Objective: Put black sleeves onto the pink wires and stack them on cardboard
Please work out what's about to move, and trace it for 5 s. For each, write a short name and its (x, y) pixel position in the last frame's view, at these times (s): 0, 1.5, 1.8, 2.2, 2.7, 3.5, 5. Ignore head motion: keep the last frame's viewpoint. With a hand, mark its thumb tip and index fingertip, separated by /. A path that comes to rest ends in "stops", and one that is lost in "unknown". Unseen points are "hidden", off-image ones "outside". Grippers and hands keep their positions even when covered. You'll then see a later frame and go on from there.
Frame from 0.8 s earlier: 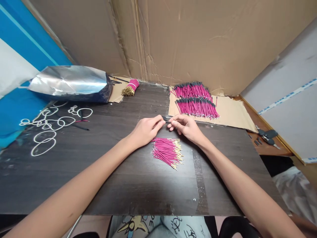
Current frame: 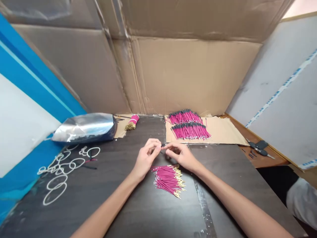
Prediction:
pink wire with brass terminal: (161, 148) (162, 151) (194, 133) (206, 132) (207, 133) hidden hidden
black sleeve: (163, 149) (159, 147) (185, 136) (206, 127) (207, 128) hidden hidden
left hand: (162, 147)/(163, 151) (160, 146)/(159, 150) (161, 146)/(161, 143) (167, 157)/(168, 160) (170, 166)/(170, 168) (170, 167)/(168, 169) (167, 161)/(163, 167)
right hand: (166, 151)/(164, 151) (166, 153)/(165, 155) (192, 135)/(189, 137) (209, 134)/(207, 136) (209, 133)/(208, 135) (172, 145)/(173, 146) (166, 148)/(165, 146)

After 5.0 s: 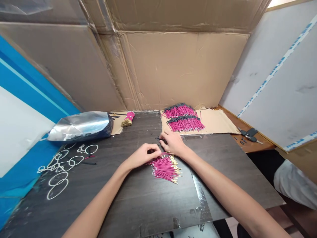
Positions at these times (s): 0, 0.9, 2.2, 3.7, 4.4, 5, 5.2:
pink wire with brass terminal: (159, 154) (153, 136) (163, 147) stops
left hand: (162, 153)/(159, 158) (151, 138)/(149, 140) (164, 147)/(163, 151) (163, 148)/(163, 150) (163, 148)/(162, 151) stops
right hand: (161, 141)/(161, 139) (159, 146)/(159, 146) (167, 149)/(168, 147) (166, 147)/(166, 146) (166, 148)/(165, 144) (164, 149)/(165, 144) (164, 150)/(165, 145)

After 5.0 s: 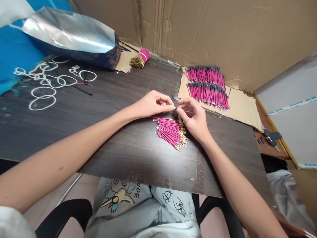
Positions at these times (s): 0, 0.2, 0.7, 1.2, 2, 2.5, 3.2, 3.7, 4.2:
pink wire with brass terminal: (172, 107) (172, 108) (172, 108) (173, 106) (171, 100) (168, 100) (214, 100) (223, 102) (223, 102)
black sleeve: (177, 108) (176, 109) (177, 108) (177, 108) (176, 90) (167, 85) (206, 91) (224, 93) (224, 93)
left hand: (175, 110)/(173, 112) (175, 110)/(171, 113) (174, 109)/(172, 113) (175, 110)/(173, 113) (176, 94)/(176, 100) (172, 90)/(168, 94) (172, 94)/(170, 92) (172, 118)/(169, 120) (171, 120)/(166, 121)
right hand: (177, 109)/(178, 104) (176, 110)/(178, 106) (179, 107)/(179, 108) (180, 108)/(177, 108) (166, 110)/(166, 111) (169, 111)/(170, 113) (209, 97)/(206, 99) (224, 104)/(220, 106) (225, 104)/(222, 107)

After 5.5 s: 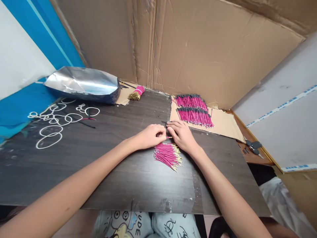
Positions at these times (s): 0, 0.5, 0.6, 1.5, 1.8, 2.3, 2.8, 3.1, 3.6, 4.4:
pink wire with brass terminal: (164, 137) (163, 133) (164, 131) (164, 129) (164, 129) (165, 130) (165, 131) stops
left hand: (164, 136)/(162, 141) (163, 133)/(160, 136) (163, 131)/(159, 135) (162, 128)/(159, 132) (162, 129)/(160, 134) (162, 130)/(160, 134) (163, 131)/(160, 135) (165, 131)/(162, 135) (167, 129)/(164, 134) (168, 130)/(165, 135)
right hand: (168, 129)/(165, 128) (174, 127)/(175, 130) (175, 127)/(174, 130) (172, 130)/(173, 129) (172, 130)/(173, 129) (172, 130)/(173, 129) (171, 132)/(173, 130) (172, 132)/(174, 131) (174, 127)/(173, 129) (174, 127)/(173, 132)

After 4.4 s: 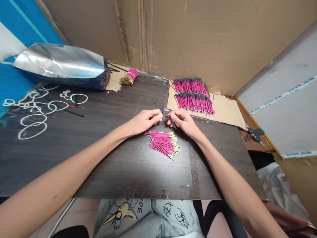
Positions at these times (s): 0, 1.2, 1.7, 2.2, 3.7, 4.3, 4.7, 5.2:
pink wire with brass terminal: (163, 118) (158, 111) (169, 99) (206, 107) hidden hidden hidden hidden
black sleeve: (168, 116) (155, 98) (167, 89) (208, 101) hidden hidden hidden hidden
left hand: (164, 117)/(160, 124) (159, 107)/(159, 109) (158, 105)/(159, 106) (165, 128)/(167, 128) (163, 131)/(165, 131) (162, 121)/(165, 118) (166, 120)/(166, 117) (168, 117)/(167, 111)
right hand: (170, 114)/(169, 120) (159, 119)/(159, 123) (175, 109)/(173, 114) (206, 108)/(203, 111) (160, 113)/(159, 111) (167, 111)/(164, 113) (169, 120)/(164, 120) (175, 116)/(170, 113)

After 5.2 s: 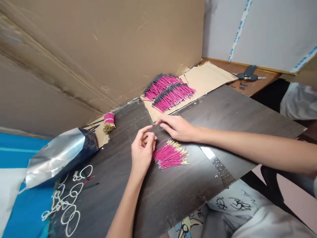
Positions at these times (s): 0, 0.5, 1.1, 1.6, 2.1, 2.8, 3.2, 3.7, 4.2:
pink wire with brass terminal: (153, 145) (149, 152) (151, 138) (147, 136) (147, 136) (145, 135) (152, 136) stops
left hand: (156, 133)/(153, 127) (150, 139)/(143, 125) (156, 137)/(139, 117) (153, 133)/(141, 121) (150, 134)/(148, 133) (150, 134)/(149, 136) (155, 136)/(154, 138) (156, 135)/(156, 138) (156, 136)/(156, 140)
right hand: (162, 126)/(157, 127) (161, 130)/(155, 133) (161, 132)/(149, 129) (161, 133)/(152, 132) (162, 134)/(151, 131) (162, 134)/(151, 132) (162, 128)/(154, 126) (162, 130)/(154, 128) (162, 130)/(155, 130)

